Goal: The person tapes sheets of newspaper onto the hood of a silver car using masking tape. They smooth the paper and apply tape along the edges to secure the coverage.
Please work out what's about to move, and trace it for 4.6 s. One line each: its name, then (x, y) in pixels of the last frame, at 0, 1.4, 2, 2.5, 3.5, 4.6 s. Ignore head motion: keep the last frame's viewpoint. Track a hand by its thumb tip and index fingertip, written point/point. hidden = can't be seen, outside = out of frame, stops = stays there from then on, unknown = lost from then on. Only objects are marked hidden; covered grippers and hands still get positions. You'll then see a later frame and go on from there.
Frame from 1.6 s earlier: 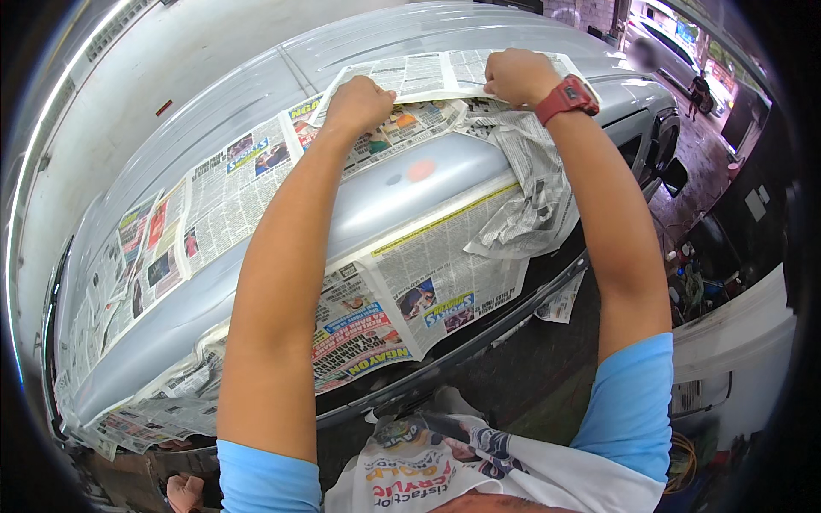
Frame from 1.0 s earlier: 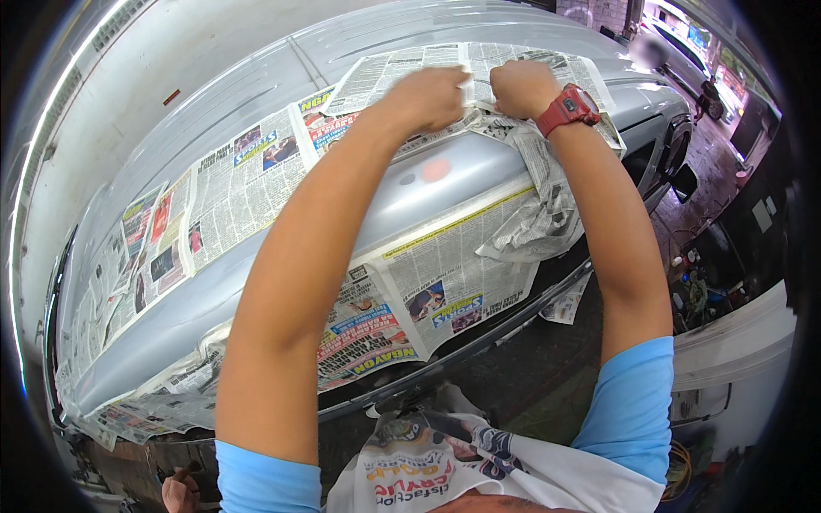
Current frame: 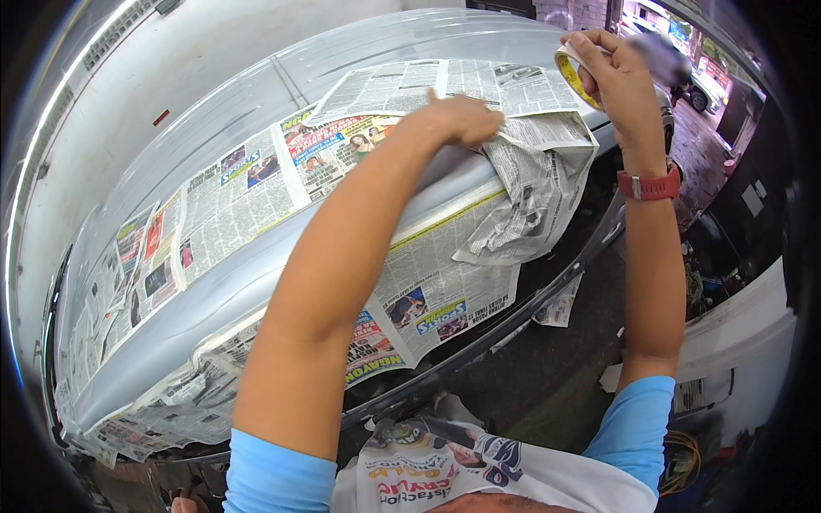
roll of masking tape: (577, 76) (626, 287) (584, 357) (554, 233) (547, 209) (499, 224)
left hand: (503, 119)/(494, 111) (322, 92)/(307, 85) (317, 104)/(306, 98) (501, 145)/(509, 118) (544, 216)/(546, 183) (516, 146)/(514, 139)
right hand: (571, 37)/(561, 42) (604, 304)/(628, 298) (571, 360)/(587, 349) (539, 266)/(554, 226) (508, 249)/(551, 194) (507, 217)/(503, 193)

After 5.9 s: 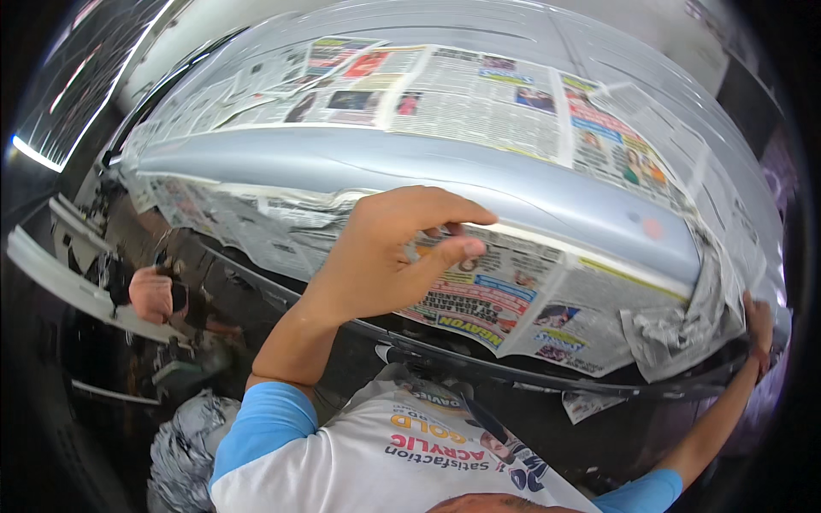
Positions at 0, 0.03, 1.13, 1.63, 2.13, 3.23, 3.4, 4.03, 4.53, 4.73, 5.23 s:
roll of masking tape: hidden hidden hidden hidden hidden hidden hidden hidden hidden (475, 438) (459, 408)
folded bundle of newspaper: (314, 67) (314, 67) (310, 63) (303, 55) (88, 187) (317, 477) (328, 489) (318, 449) (343, 455) (344, 465) (349, 463)
left hand: (469, 247)/(489, 220) (447, 240)/(463, 212) (272, 101)/(276, 77) (268, 70)/(279, 54) (79, 176)/(76, 184) outside outside (313, 468)/(304, 457) (332, 471)/(326, 462) (332, 484)/(327, 478) (343, 482)/(338, 478)
right hand: (749, 290)/(755, 315) (749, 291)/(754, 316) (520, 439)/(519, 451) (499, 434)/(503, 442) (488, 415)/(494, 418) (471, 387)/(479, 387) (474, 393)/(481, 393) (480, 399)/(484, 401) (484, 429)/(494, 423) (466, 421)/(466, 435) (447, 413)/(451, 415)

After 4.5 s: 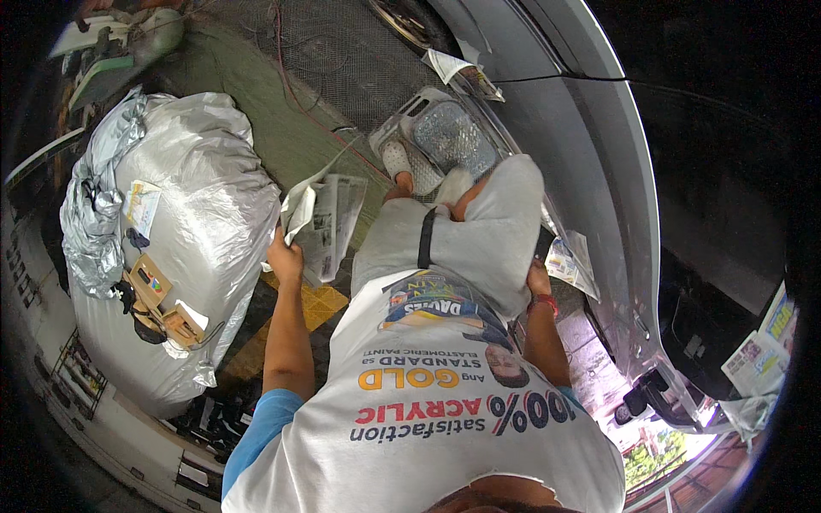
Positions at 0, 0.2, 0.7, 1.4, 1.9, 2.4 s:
roll of masking tape: hidden (517, 275) (494, 205) (442, 258) (412, 206) (423, 175)
folded bundle of newspaper: (321, 221) (310, 234) (306, 217) (282, 285) (253, 279) (254, 303)
left hand: (290, 244)/(283, 224) (282, 261)/(274, 246) (289, 246)/(283, 238) (269, 307)/(259, 301) (237, 299)/(228, 294) (238, 318)/(232, 313)
right hand: (518, 259)/(525, 255) (520, 246)/(503, 259) (476, 201)/(474, 204) (436, 252)/(432, 256) (438, 194)/(428, 191) (452, 187)/(436, 174)

